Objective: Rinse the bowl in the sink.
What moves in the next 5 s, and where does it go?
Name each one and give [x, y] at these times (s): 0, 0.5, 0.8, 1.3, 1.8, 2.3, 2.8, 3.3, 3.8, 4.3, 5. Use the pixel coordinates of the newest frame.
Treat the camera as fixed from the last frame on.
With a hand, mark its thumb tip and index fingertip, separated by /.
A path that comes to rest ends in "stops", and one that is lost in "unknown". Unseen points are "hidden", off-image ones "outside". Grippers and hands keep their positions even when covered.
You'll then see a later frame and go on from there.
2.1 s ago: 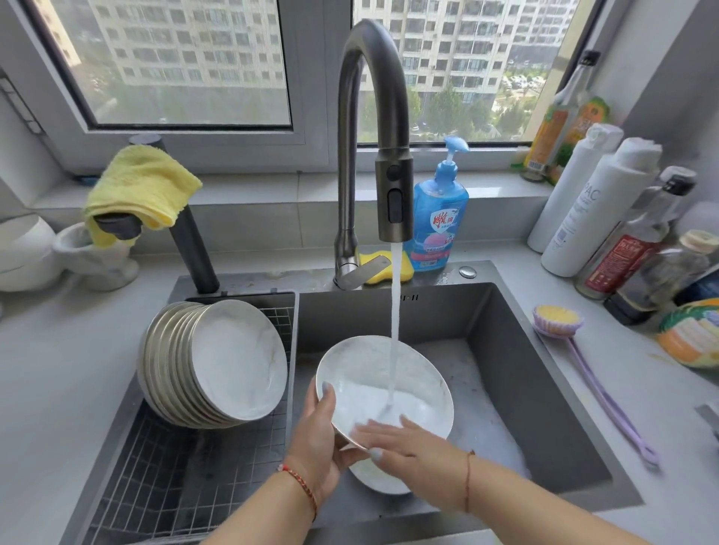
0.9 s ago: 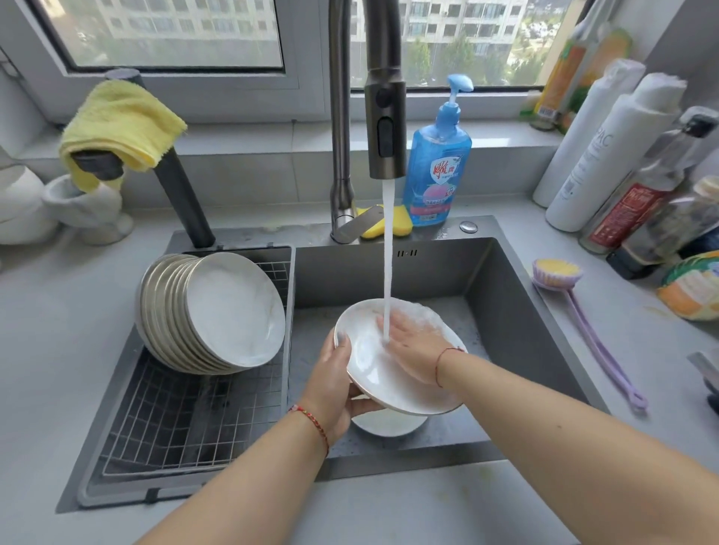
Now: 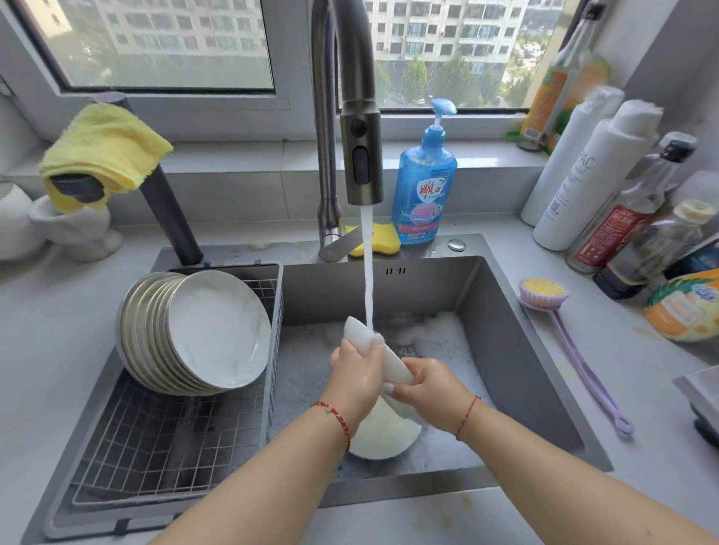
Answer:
white shallow bowl: [384, 365] [384, 372] [386, 338] [392, 336] [358, 353] [374, 364] [361, 367] [380, 372] [355, 357] [374, 363] [392, 369]
left hand: [375, 330]/[364, 344] [323, 313]/[350, 335] [347, 332]/[375, 352] [342, 341]/[356, 344] [328, 338]/[328, 338] [330, 383]/[334, 378] [336, 322]/[350, 340] [324, 328]/[347, 329] [300, 322]/[321, 316] [315, 321]/[341, 319] [368, 320]/[375, 335]
right hand: [383, 385]/[385, 387] [386, 394]/[384, 376] [407, 360]/[393, 342] [437, 330]/[419, 320] [409, 350]/[389, 347] [411, 350]/[398, 351] [353, 399]/[354, 397] [332, 358]/[323, 326] [358, 418]/[356, 396] [359, 346]/[360, 316] [393, 408]/[396, 405]

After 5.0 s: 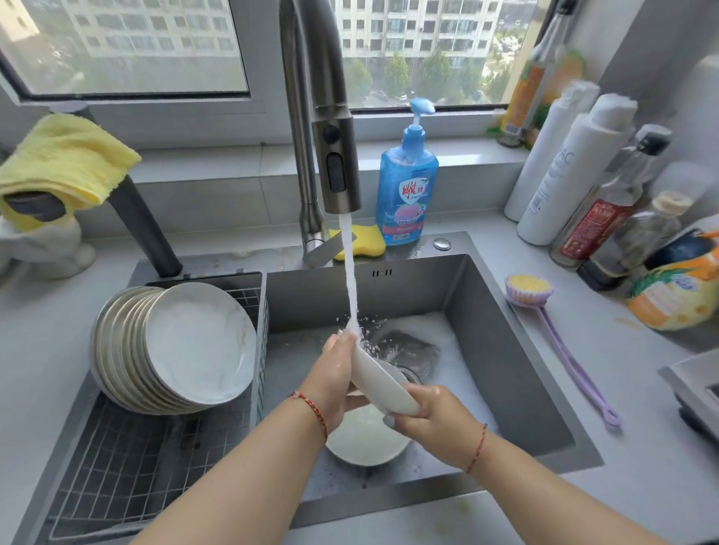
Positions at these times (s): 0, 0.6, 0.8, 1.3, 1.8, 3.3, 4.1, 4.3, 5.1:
white shallow bowl: [381, 375] [380, 357] [366, 354] [330, 382] [303, 356] [207, 337] [205, 344] stops
white shallow bowl: [367, 434] [367, 434] [367, 434] [367, 434] [367, 434] [367, 434] [367, 434] [367, 434] [350, 402]
left hand: [354, 327]/[362, 341] [335, 340]/[361, 363] [335, 356]/[357, 380] [298, 379]/[319, 399] [269, 362]/[298, 359] [66, 372]/[122, 363] [283, 373]/[309, 391] [292, 384]/[317, 402] [295, 391]/[318, 407]
right hand: [382, 417]/[386, 412] [394, 374]/[383, 356] [375, 361]/[366, 351] [321, 391]/[319, 377] [286, 377]/[284, 365] [155, 357]/[158, 364] [396, 407]/[404, 420] [413, 403]/[417, 417] [407, 407]/[397, 412]

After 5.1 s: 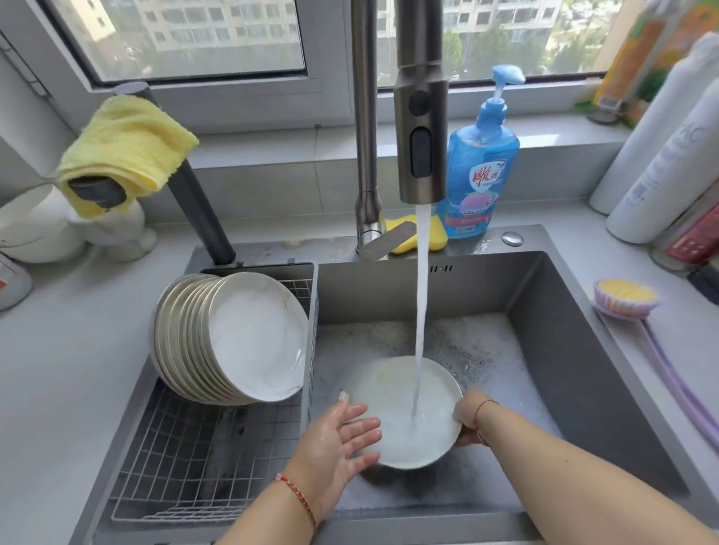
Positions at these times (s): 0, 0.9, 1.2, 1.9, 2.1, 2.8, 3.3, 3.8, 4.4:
white shallow bowl: [404, 411] [411, 401] [406, 402] [397, 412] [401, 404] [421, 423] [444, 408] [479, 422] [452, 385]
left hand: [347, 395]/[370, 412] [351, 378]/[375, 377] [347, 371]/[370, 368] [346, 370]/[367, 368] [345, 365]/[365, 361] [358, 366]/[381, 364] [394, 357]/[397, 354] [427, 349]/[411, 322] [364, 338]/[397, 363]
right hand: [465, 419]/[452, 423] [481, 403]/[473, 389] [430, 437]/[421, 445] [427, 401]/[428, 373] [434, 446]/[407, 422] [421, 389]/[417, 357] [422, 432]/[407, 421] [460, 428]/[445, 412] [478, 401]/[449, 368]

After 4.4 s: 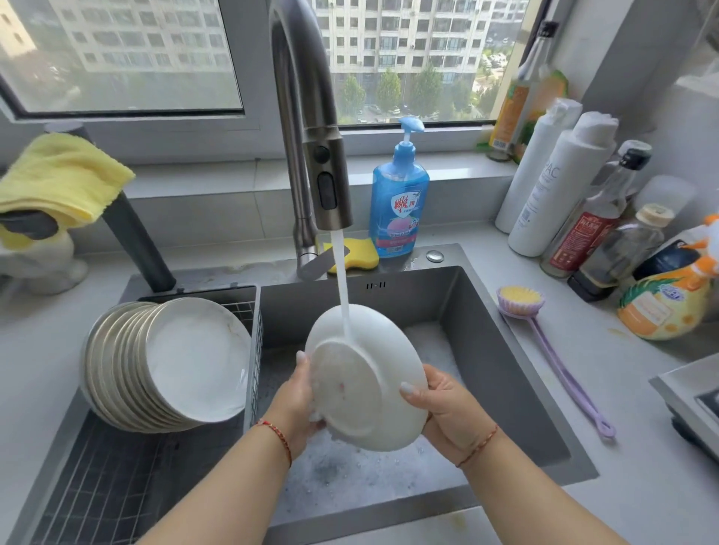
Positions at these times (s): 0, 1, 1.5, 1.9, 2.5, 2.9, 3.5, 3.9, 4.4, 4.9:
white shallow bowl: [366, 376] [350, 385] [334, 393] [343, 397] [343, 390] [332, 383] [348, 412] [334, 398] [291, 378] [179, 345]
left hand: [303, 350]/[337, 372] [303, 402]/[306, 395] [316, 360]/[321, 370] [290, 363]/[297, 355] [292, 354]/[297, 339] [295, 346]/[282, 333] [330, 348]/[311, 348] [280, 360]/[300, 376] [224, 382]/[250, 382] [97, 385]/[132, 364]
right hand: [394, 391]/[376, 369] [391, 376]/[379, 373] [337, 418]/[331, 409] [304, 425]/[285, 422] [339, 384]/[343, 353] [323, 437]/[324, 444] [351, 431]/[343, 431] [342, 409]/[332, 402] [296, 387]/[290, 386] [177, 352]/[174, 358]

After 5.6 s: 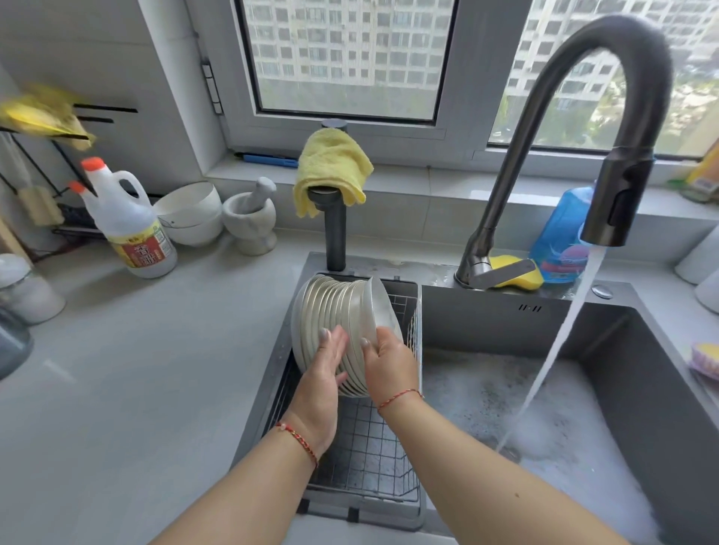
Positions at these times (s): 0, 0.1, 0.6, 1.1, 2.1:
left hand: [325, 330]/[343, 323] [323, 329]/[344, 322] [326, 325]/[346, 319] [386, 314]/[393, 304] [504, 231]/[524, 261]
right hand: [365, 338]/[373, 354] [363, 336]/[374, 352] [352, 328]/[342, 342] [411, 365]/[403, 358] [636, 445]/[635, 452]

